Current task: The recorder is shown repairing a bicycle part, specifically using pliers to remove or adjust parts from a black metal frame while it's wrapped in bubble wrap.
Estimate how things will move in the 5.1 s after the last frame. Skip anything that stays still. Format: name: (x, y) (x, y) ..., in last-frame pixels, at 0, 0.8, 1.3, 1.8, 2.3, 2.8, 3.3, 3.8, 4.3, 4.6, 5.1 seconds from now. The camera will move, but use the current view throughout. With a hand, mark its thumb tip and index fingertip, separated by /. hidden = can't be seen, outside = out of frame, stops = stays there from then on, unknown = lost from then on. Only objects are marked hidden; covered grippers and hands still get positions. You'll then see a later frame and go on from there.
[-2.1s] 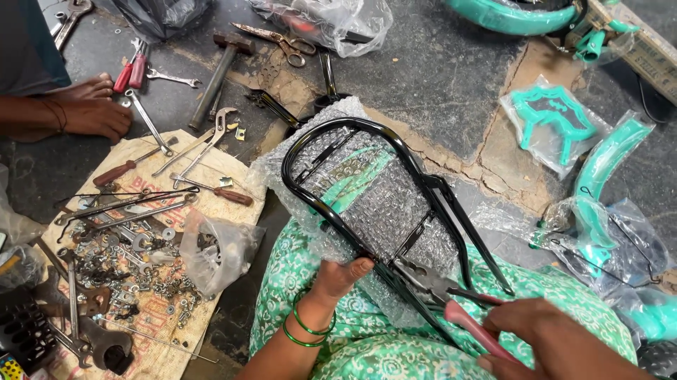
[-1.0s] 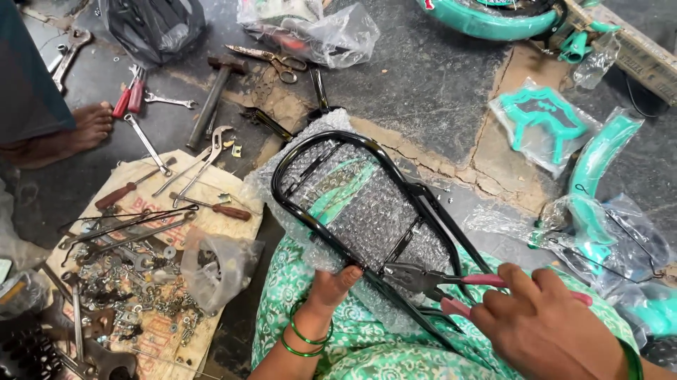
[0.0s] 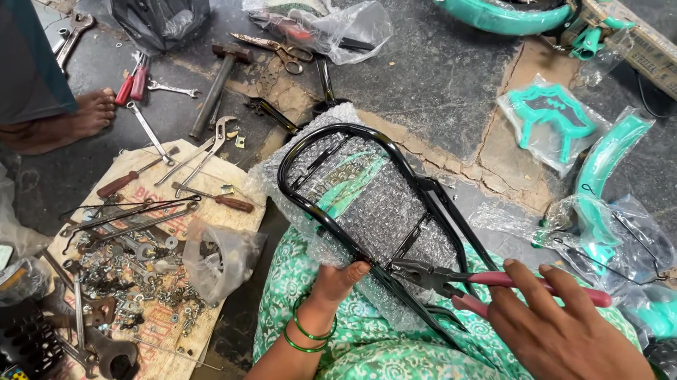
black metal carrier frame with bubble-wrapped seat: (368, 206) (370, 202) (371, 203) (369, 203) (370, 203) (370, 204) (373, 205) (394, 178) (410, 145) (402, 138) (409, 138)
pink-handled pliers: (465, 285) (461, 282) (459, 291) (467, 284) (466, 284) (465, 285) (457, 292) (479, 267) (477, 232) (456, 225) (479, 224)
left hand: (366, 265)/(363, 251) (366, 260)/(363, 235) (371, 262)/(368, 246) (367, 260)/(361, 242) (366, 263)/(363, 241) (368, 266)/(365, 246) (371, 265)/(367, 251) (376, 226)/(368, 199) (380, 176)/(381, 170) (378, 173)/(379, 177) (383, 173)/(384, 181)
right hand: (514, 333)/(490, 294) (470, 304)/(486, 252) (506, 344)/(491, 272) (506, 344)/(514, 331) (513, 322)/(499, 292) (494, 305)/(482, 266) (504, 344)/(485, 271) (514, 321)/(519, 297) (488, 265)/(480, 242) (465, 264)/(466, 253) (494, 271)/(500, 256)

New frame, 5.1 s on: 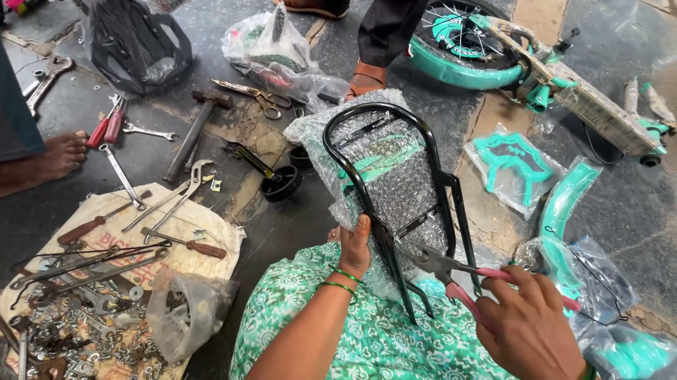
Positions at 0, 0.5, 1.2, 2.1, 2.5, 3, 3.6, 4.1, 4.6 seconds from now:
pink-handled pliers: (460, 274) (456, 271) (456, 272) (462, 272) (460, 270) (460, 272) (460, 272) (453, 287) (461, 267)
left hand: (364, 219)/(365, 226) (370, 228)/(368, 232) (372, 231)/(375, 220) (372, 224)/(370, 230) (368, 231)/(377, 219) (368, 231)/(377, 220) (367, 234)/(378, 223) (371, 235)/(375, 225) (368, 219)/(359, 240)
right hand: (477, 323)/(483, 308) (484, 305)/(451, 267) (473, 305)/(471, 283) (489, 305)/(444, 263) (484, 304)/(456, 270) (475, 320)/(469, 299) (486, 310)/(459, 275) (478, 347)/(480, 329) (493, 302)/(458, 260)

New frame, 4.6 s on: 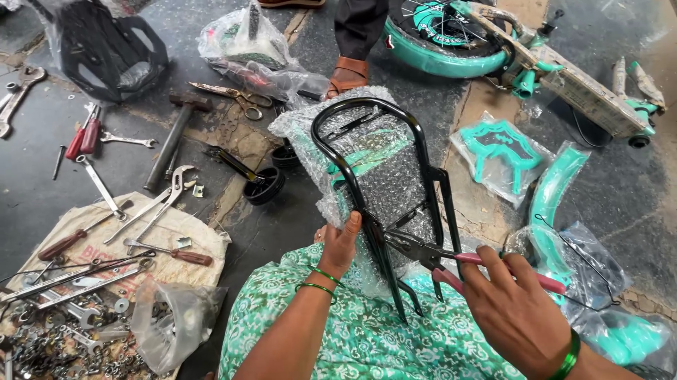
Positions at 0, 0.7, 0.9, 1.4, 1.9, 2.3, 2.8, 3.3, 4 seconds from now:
pink-handled pliers: (449, 262) (449, 264) (446, 263) (443, 268) (488, 245) (492, 255) (471, 262) (478, 256) (480, 249)
left hand: (357, 218)/(350, 239) (360, 223)/(353, 235) (360, 217)/(353, 238) (358, 215)/(357, 222) (357, 215)/(350, 233) (357, 223)/(355, 227) (364, 227)/(361, 235) (356, 223)/(347, 243) (362, 226)/(351, 245)
right hand: (481, 295)/(446, 255) (475, 294)/(450, 260) (476, 306)/(442, 270) (466, 325)/(462, 311) (515, 297)/(503, 271) (522, 300)/(520, 284) (483, 313)/(487, 311) (503, 310)/(492, 283) (509, 284)/(492, 258)

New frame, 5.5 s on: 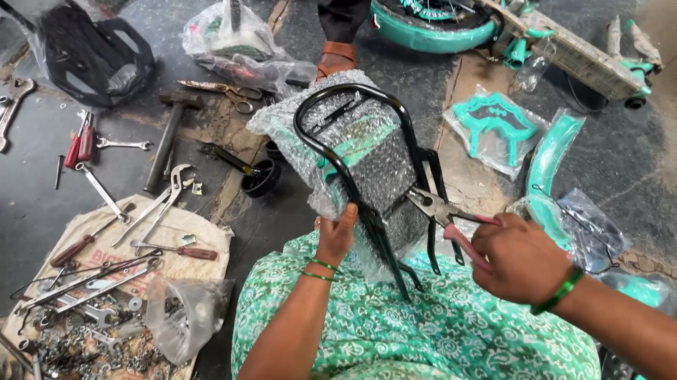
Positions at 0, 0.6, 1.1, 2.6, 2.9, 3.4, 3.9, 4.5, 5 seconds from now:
black metal carrier frame with bubble-wrapped seat: (364, 169) (362, 172) (357, 172) (371, 167) (350, 176) (348, 160) (364, 211) (397, 206) (407, 203)
pink-handled pliers: (456, 220) (468, 223) (451, 227) (438, 267) (444, 287) (468, 259) (446, 262) (546, 223) (545, 212)
left hand: (351, 209)/(347, 225) (356, 222)/(353, 214) (357, 220)/(353, 220) (360, 218)/(357, 231) (336, 212)/(336, 233) (382, 237)/(373, 227) (362, 279)/(360, 270) (410, 263)/(404, 250) (416, 260)/(414, 256)
right hand: (479, 269)/(480, 260) (497, 270)/(486, 242) (469, 279)/(480, 271) (463, 318)/(463, 308) (462, 331)/(458, 315) (469, 305)/(462, 285) (439, 309)/(437, 291) (589, 272)/(566, 239) (607, 264)/(566, 222)

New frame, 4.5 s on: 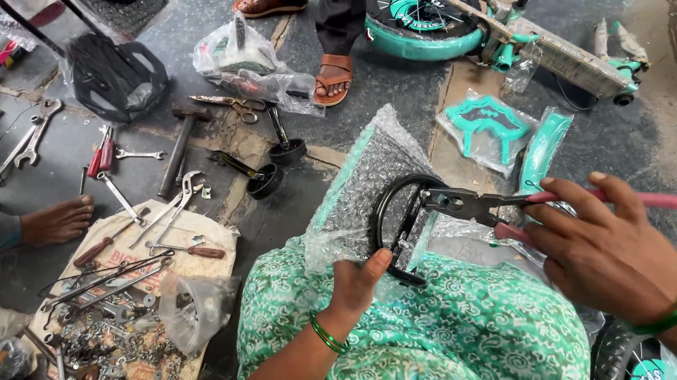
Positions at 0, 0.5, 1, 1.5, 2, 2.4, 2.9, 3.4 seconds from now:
black metal carrier frame with bubble-wrapped seat: (372, 201) (380, 198) (388, 199) (387, 197) (392, 194) (405, 202) (416, 210) (361, 181)
pink-handled pliers: (508, 211) (505, 201) (516, 203) (517, 226) (495, 260) (504, 263) (506, 281) (542, 272)
left hand: (385, 255)/(381, 243) (389, 251)/(388, 248) (399, 251)/(397, 252) (399, 249)/(375, 220) (397, 244)/(398, 255) (407, 252)/(407, 253) (417, 258)/(415, 265) (348, 211)/(335, 181)
right hand: (548, 256)/(526, 226) (561, 247)/(524, 209) (563, 232)/(508, 207) (564, 288)/(541, 255) (544, 297)/(501, 263) (555, 298)/(507, 263) (562, 342)/(510, 296) (545, 307)/(535, 286)

